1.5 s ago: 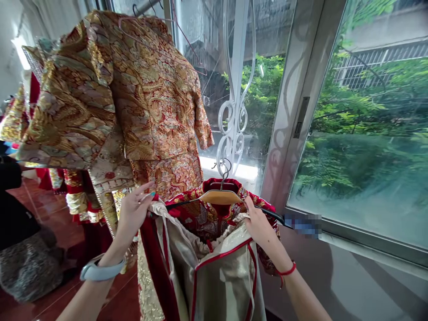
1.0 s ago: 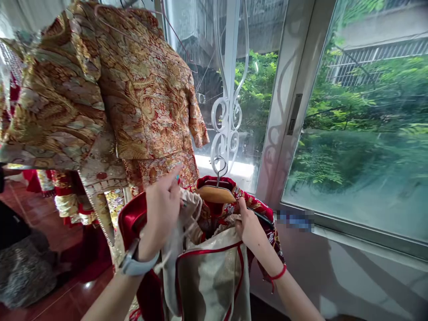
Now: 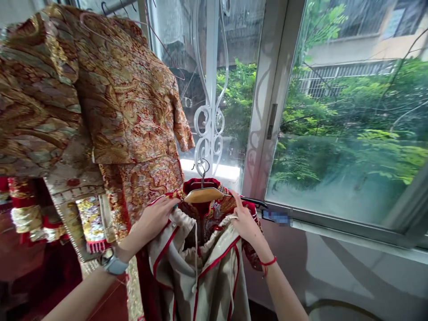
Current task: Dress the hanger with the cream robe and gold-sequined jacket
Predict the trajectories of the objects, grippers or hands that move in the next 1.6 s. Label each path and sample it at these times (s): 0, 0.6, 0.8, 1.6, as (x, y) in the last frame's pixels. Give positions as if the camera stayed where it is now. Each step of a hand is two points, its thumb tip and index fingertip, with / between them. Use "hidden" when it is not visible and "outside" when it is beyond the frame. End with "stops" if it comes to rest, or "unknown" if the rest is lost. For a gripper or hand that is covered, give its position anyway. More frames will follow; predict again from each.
cream robe with red trim: (197, 269) (218, 258) (222, 263) (210, 263)
left hand: (168, 207)/(179, 201) (176, 209)/(183, 202) (176, 209)/(183, 202) (175, 214)/(183, 204)
right hand: (237, 220)/(231, 193) (277, 199)/(278, 172) (286, 201)/(277, 170) (247, 203)/(231, 171)

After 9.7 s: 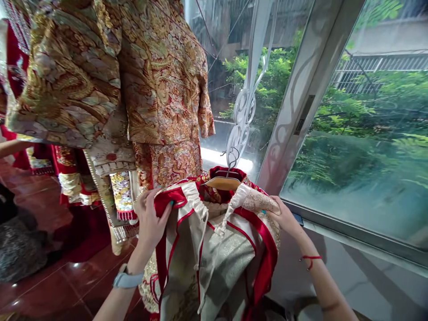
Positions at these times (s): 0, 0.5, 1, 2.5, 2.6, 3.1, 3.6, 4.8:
cream robe with red trim: (214, 254) (221, 245) (220, 247) (219, 249) (219, 249) (220, 251) (218, 247) (219, 247)
left hand: (169, 204)/(163, 193) (203, 224)/(202, 219) (203, 243)/(201, 247) (201, 280)/(209, 269) (202, 278)/(209, 266) (201, 272)/(209, 263) (209, 261)/(205, 241) unknown
right hand: (267, 210)/(267, 199) (231, 240)/(227, 236) (211, 257)/(212, 243) (205, 260)/(207, 273) (205, 258)/(207, 272) (213, 229)/(211, 243) (214, 224)/(215, 241) (226, 210)/(229, 220)

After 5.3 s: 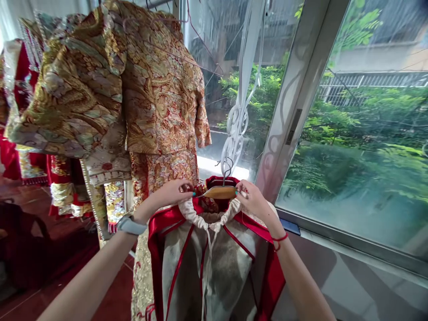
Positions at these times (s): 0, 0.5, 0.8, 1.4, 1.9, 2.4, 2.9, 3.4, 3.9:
cream robe with red trim: (214, 263) (210, 258) (213, 248) (197, 249) (201, 258) (196, 262) (203, 262) (206, 260) (196, 254)
left hand: (191, 192)/(191, 194) (191, 199)/(188, 206) (182, 185)/(178, 193) (178, 208)/(186, 207) (141, 215)/(146, 222) unknown
right hand: (238, 195)/(233, 191) (195, 210)/(187, 207) (241, 200)/(239, 192) (243, 199)/(240, 206) (242, 208)/(235, 197) (243, 208)/(235, 198) (244, 203)/(237, 194) (247, 201)/(238, 194) (244, 198)/(237, 195)

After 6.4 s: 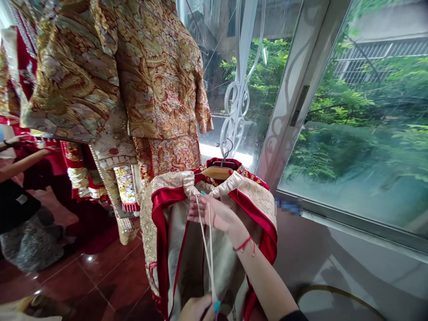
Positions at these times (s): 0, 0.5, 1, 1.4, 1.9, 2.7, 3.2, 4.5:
cream robe with red trim: (209, 250) (208, 245) (208, 245) (206, 245) (208, 246) (197, 245) (189, 241) (222, 226)
right hand: (198, 194)/(194, 203) (199, 183)/(202, 191) (198, 187)/(200, 192) (196, 188)/(203, 195) (193, 189)/(204, 194) (195, 189)/(206, 194) (195, 192)/(205, 197) (277, 182)/(275, 185)

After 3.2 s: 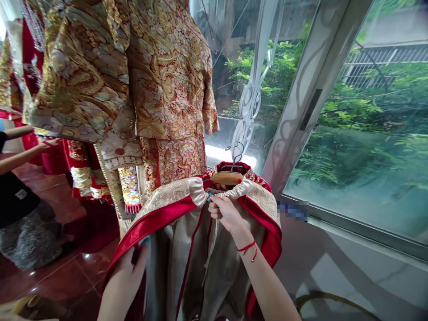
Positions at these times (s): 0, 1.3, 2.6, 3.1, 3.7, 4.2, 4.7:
cream robe with red trim: (201, 250) (233, 233) (229, 242) (222, 243) (221, 246) (219, 246) (213, 237)
right hand: (206, 197)/(215, 202) (289, 187)/(287, 190) (275, 223)/(282, 196) (225, 202)/(223, 216) (215, 203)/(219, 217) (227, 204)/(234, 219) (229, 180)/(229, 177)

